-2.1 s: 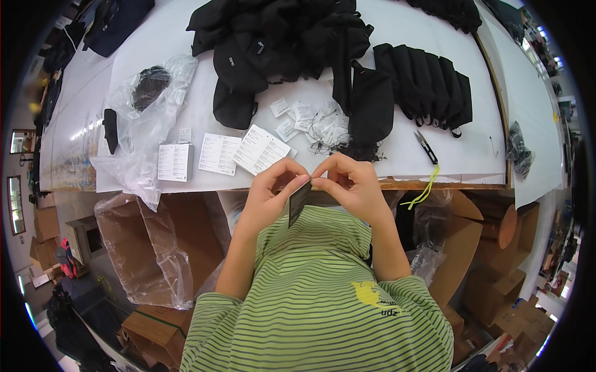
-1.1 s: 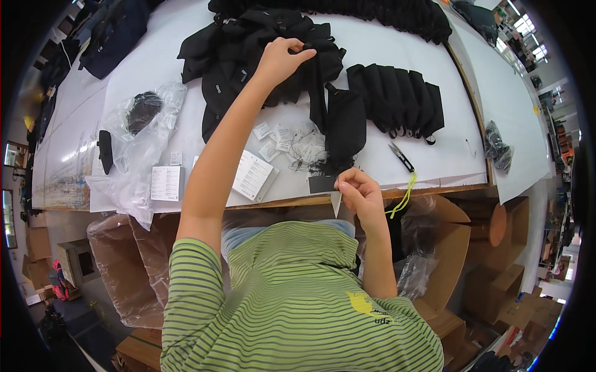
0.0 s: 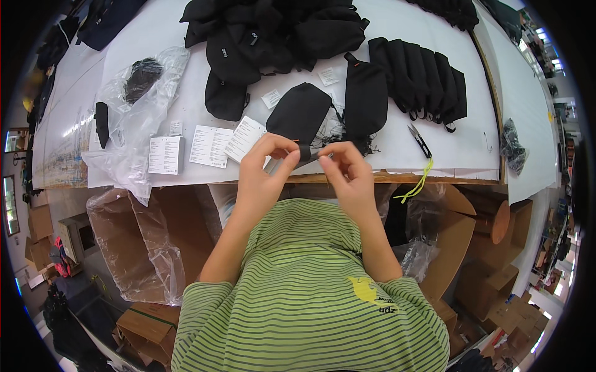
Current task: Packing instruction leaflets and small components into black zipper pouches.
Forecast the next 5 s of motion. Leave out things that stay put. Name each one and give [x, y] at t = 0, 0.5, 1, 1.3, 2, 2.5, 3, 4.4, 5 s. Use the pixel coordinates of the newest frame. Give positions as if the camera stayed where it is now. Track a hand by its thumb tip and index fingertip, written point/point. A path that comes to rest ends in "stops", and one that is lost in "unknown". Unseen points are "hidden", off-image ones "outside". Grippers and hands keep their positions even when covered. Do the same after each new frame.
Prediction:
black zipper pouch: [299, 113] [300, 114] [300, 117] [298, 116] [298, 115] [298, 115] [313, 127] [316, 95] [328, 95]
black and white folded leaflet tag with string: [312, 158] [328, 151] [317, 168] [314, 168] [320, 172] [321, 163] [335, 163] [366, 130] [361, 132]
left hand: [298, 156]/[294, 151] [310, 159]/[309, 153] [318, 168]/[316, 163] [307, 161]/[305, 157] [308, 159]/[305, 157] [309, 161]/[304, 162] [310, 116]/[322, 116] [300, 99]/[296, 87] [302, 96]/[296, 88]
right hand: [318, 164]/[319, 159] [347, 158]/[348, 152] [340, 154]/[341, 150] [318, 160]/[317, 152] [323, 151]/[321, 150] [321, 155]/[323, 156] [344, 146]/[347, 147] [399, 144]/[397, 144] [377, 146]/[388, 131]

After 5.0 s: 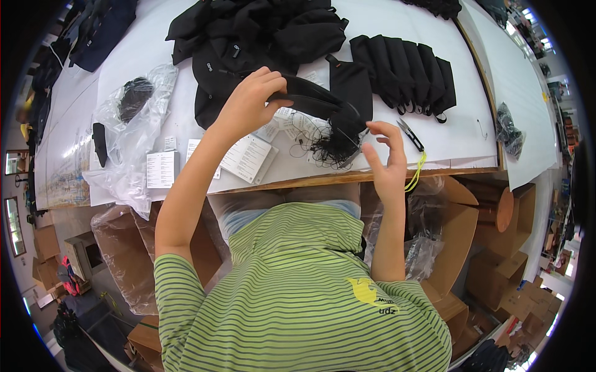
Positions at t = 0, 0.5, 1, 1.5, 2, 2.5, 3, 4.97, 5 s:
black zipper pouch: [309, 100] [316, 102] [274, 99] [283, 209] [293, 222] [301, 221] [311, 222] [319, 163] [320, 163]
black and white folded leaflet tag with string: [346, 132] [310, 167] [354, 149] [375, 126] [343, 134] [351, 126] [356, 137] hidden hidden
small white sachet: hidden hidden hidden [267, 103] [267, 103] [267, 103] [267, 103] [268, 116] [271, 114]
left hand: [285, 102]/[278, 96] [296, 110]/[283, 97] [258, 112]/[239, 108] [269, 219]/[255, 205] [282, 237]/[269, 226] [288, 236]/[276, 223] [300, 237]/[287, 224] [280, 126]/[268, 117] [284, 122]/[274, 115]
right hand: [362, 145]/[372, 128] [327, 169]/[335, 130] [340, 156]/[339, 132] [383, 126]/[378, 134] [352, 126]/[344, 149] [363, 121]/[350, 133] [365, 129]/[354, 146] [349, 188]/[351, 178] [350, 187]/[352, 177]

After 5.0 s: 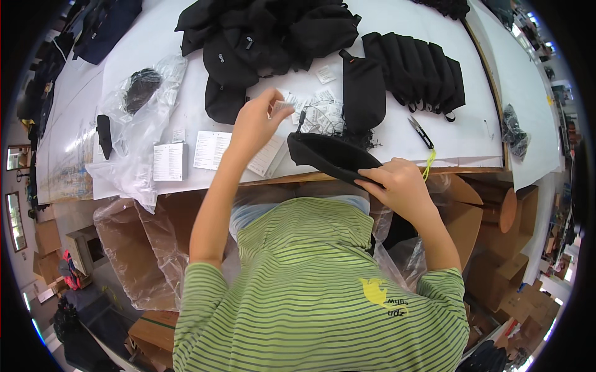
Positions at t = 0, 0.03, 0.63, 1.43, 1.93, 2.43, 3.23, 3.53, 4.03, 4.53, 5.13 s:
black zipper pouch: [333, 157] [334, 157] [284, 140] [276, 141] [321, 168] [314, 164] [263, 133] [292, 140] [318, 143] [320, 141] [484, 89]
black and white folded leaflet tag: [265, 155] [265, 155] [265, 155] [265, 155] [265, 155] [265, 155] [265, 155] [265, 155] [265, 155] [265, 155] [262, 143]
left hand: [293, 119]/[281, 110] [299, 115]/[288, 108] [299, 167]/[288, 139] [291, 153]/[281, 138] [330, 186]/[324, 164] [323, 175]/[316, 155] [258, 138]/[265, 129] [298, 151]/[299, 135] [297, 148]/[288, 132] [290, 138]/[277, 134] [254, 153]/[236, 134]
right hand: [363, 183]/[365, 173] [363, 182]/[366, 172] [318, 177]/[325, 163] [333, 156]/[332, 161] [366, 117]/[359, 104] [352, 129]/[355, 127] [328, 161]/[344, 142] [317, 177]/[324, 153] [353, 160]/[360, 141] [360, 152]/[362, 139] [494, 110]/[490, 109]

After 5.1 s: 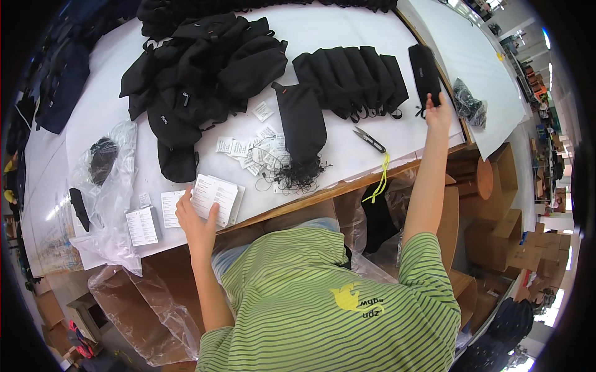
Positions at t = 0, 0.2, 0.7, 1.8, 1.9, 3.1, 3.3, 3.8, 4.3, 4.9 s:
black zipper pouch: [425, 74] [396, 78] stops
black and white folded leaflet tag: [215, 198] [214, 197] [207, 205] [225, 213] [222, 211] [233, 215] [233, 217] [254, 235] [258, 209] [301, 212]
thin black tag string: hidden hidden hidden [256, 130] [258, 153] [245, 193] [245, 195] [259, 211] [266, 196] [316, 202]
left hand: [214, 205]/[195, 190] [212, 208]/[187, 191] [202, 212]/[195, 213] [242, 215]/[221, 203] [240, 211]/[226, 204] [240, 209]/[234, 201] [242, 209]/[237, 201] [250, 214]/[254, 210] [248, 174]/[244, 173] [293, 89]/[282, 85]
right hand: [440, 91]/[436, 91] [409, 87]/[408, 89] [367, 116]/[368, 112] [256, 135]/[261, 139] [257, 142]/[257, 149] [251, 198]/[253, 194] [252, 199]/[254, 194] [265, 214]/[265, 209] [270, 204]/[274, 207] [322, 203]/[321, 205]

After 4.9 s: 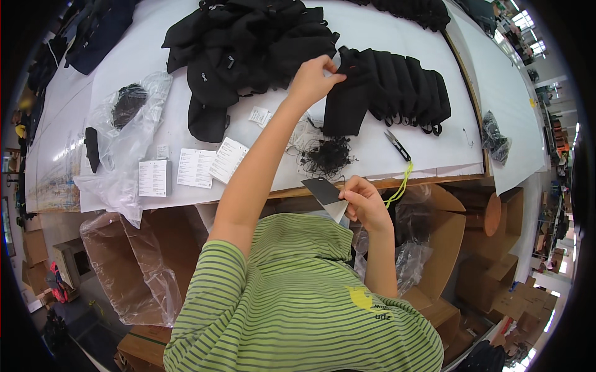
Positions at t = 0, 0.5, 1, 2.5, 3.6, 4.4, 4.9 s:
black zipper pouch: [346, 100] [297, 135] [295, 134] [283, 139] [287, 139] [283, 143] [284, 145]
black and white folded leaflet tag: [325, 195] [322, 208] [332, 199] [296, 185] [300, 183] hidden hidden
thin black tag string: [341, 190] [328, 194] [343, 199] [298, 184] [304, 184] [297, 188] hidden
left hand: [341, 79]/[331, 72] [280, 159]/[292, 139] [300, 180]/[309, 163] [284, 182]/[283, 180] [301, 190]/[299, 189] [296, 196]/[294, 196] [314, 233]/[312, 226]
right hand: [346, 192]/[345, 194] [330, 196]/[330, 198] [344, 201]/[346, 202] [314, 184]/[315, 177] [306, 182]/[308, 175] [302, 178]/[300, 174] [281, 174]/[288, 149]

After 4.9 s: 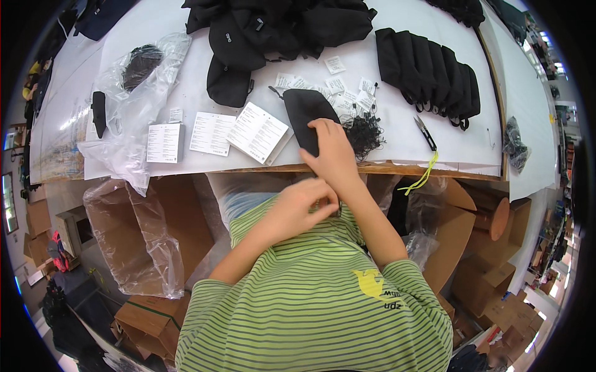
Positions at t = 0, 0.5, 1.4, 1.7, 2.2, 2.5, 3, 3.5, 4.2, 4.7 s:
black zipper pouch: [311, 116] [315, 152] [304, 158] [303, 157] [305, 156] [305, 159] [306, 158] [312, 150] [324, 145] [339, 145]
black and white folded leaflet tag: hidden [364, 220] [339, 205] [339, 201] [341, 210] [341, 207] [344, 197] [346, 189] [349, 190] [452, 210]
left hand: [333, 213]/[333, 205] [308, 171]/[315, 155] [296, 178]/[305, 168] [292, 179]/[303, 168] [291, 181]/[303, 169] [294, 185]/[305, 175] [296, 191]/[307, 183] [326, 181]/[330, 168] [323, 175]/[333, 149] [329, 163]/[333, 152]
right hand: [303, 147]/[313, 121] [342, 159]/[338, 146] [332, 170]/[329, 156] [332, 167]/[327, 153] [338, 178]/[332, 162] [337, 172]/[330, 157] [335, 160]/[331, 148] [336, 142]/[329, 131] [346, 185]/[372, 169] [463, 204]/[453, 181]

